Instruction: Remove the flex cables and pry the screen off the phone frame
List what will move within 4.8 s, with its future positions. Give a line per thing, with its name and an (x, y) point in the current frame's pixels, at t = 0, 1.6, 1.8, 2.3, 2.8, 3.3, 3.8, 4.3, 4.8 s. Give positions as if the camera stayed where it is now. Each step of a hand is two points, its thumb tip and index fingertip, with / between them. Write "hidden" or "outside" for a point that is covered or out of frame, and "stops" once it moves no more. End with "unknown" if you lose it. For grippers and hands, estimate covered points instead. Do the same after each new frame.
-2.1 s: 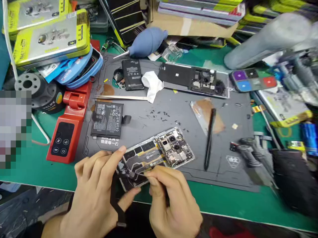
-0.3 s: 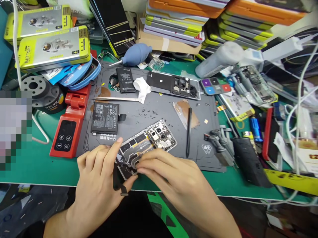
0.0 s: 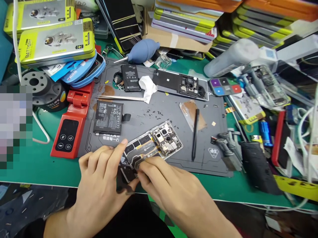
opened phone frame: (150, 149) (154, 148) (154, 148) (152, 149) (152, 147) (150, 150) (138, 158) (140, 160) (146, 165)
clear plastic film: (142, 154) hidden (145, 150) (145, 150) (145, 150) (141, 153) (134, 160) (133, 164) (141, 164)
left hand: (132, 169)/(123, 143) (126, 173)/(120, 142) (125, 172)/(120, 141) (131, 169)/(121, 140) (134, 168)/(121, 143) (134, 170)/(120, 142) (132, 169)/(116, 142) (134, 172)/(120, 149) (134, 174)/(124, 149)

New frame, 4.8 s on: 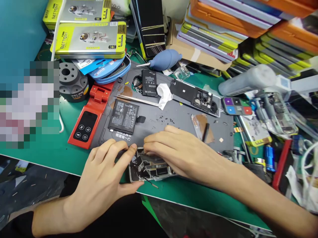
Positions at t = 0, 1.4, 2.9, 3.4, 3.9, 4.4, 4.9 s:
opened phone frame: (155, 166) (161, 172) (163, 165) (165, 164) (149, 169) (153, 169) (157, 166)
clear plastic film: (152, 164) (156, 171) (165, 166) (163, 166) (153, 175) (152, 169) (153, 168)
left hand: (140, 172)/(135, 147) (145, 175)/(140, 149) (145, 176)/(144, 145) (146, 174)/(144, 144) (142, 170)/(142, 142) (140, 169)/(141, 142) (140, 169)/(136, 140)
right hand: (155, 147)/(146, 150) (152, 155)/(152, 158) (192, 174)/(190, 179) (182, 167)/(177, 162) (164, 170)/(146, 160) (147, 161)/(148, 157) (149, 153)/(140, 145)

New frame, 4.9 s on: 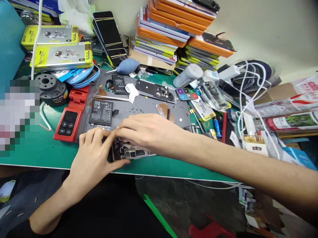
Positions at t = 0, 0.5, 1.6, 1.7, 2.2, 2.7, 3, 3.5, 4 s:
opened phone frame: (135, 150) (134, 151) (135, 151) (136, 151) (138, 152) (141, 151) (141, 151) (144, 145) (143, 145)
clear plastic film: (129, 149) (131, 149) (132, 150) (132, 150) (134, 150) (134, 148) (134, 147) (142, 147) (149, 148)
left hand: (124, 157)/(115, 132) (123, 156)/(121, 129) (125, 153)/(124, 133) (128, 155)/(124, 133) (131, 161)/(128, 132) (132, 157)/(128, 138) (132, 158)/(131, 129) (133, 156)/(130, 131) (136, 158)/(130, 133)
right hand: (124, 137)/(118, 134) (127, 138)/(126, 139) (134, 141)/(134, 142) (135, 142)/(137, 142) (138, 143)/(141, 144) (142, 140)/(141, 141) (141, 140)/(141, 141) (156, 150)/(156, 152) (166, 153)/(159, 153)

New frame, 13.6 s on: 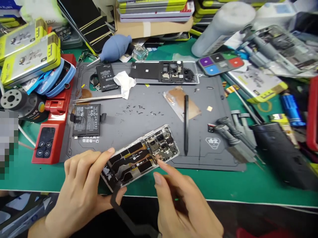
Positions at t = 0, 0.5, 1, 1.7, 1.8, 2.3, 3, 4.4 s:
opened phone frame: (141, 157) (141, 157) (142, 156) (143, 156) (143, 156) (144, 156) (143, 155) (147, 154)
left hand: (118, 178)/(110, 151) (124, 182)/(112, 153) stops
right hand: (157, 171)/(158, 162) (150, 159)/(152, 155) (150, 157)/(153, 155) (149, 155)/(153, 155) (148, 155)/(153, 155) (147, 156)/(153, 158) (151, 156)/(155, 155) (147, 155)/(149, 158)

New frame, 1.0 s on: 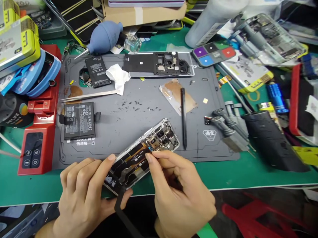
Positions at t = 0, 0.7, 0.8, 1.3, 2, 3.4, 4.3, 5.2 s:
opened phone frame: (142, 156) (143, 156) (143, 156) (144, 155) (143, 155) (146, 153) (152, 154) (146, 154)
left hand: (127, 184)/(110, 155) (125, 182)/(110, 155) (125, 182)/(110, 156) (125, 182)/(110, 154) (125, 181)/(110, 155) (127, 183)/(110, 156) (127, 182)/(114, 152) (124, 178)/(113, 153)
right hand: (150, 155)/(153, 154) (149, 154)/(154, 154) (148, 154)/(153, 154) (146, 155)/(153, 157) (151, 154)/(155, 153) (147, 154)/(149, 157) (151, 163)/(155, 159) (150, 156)/(155, 157)

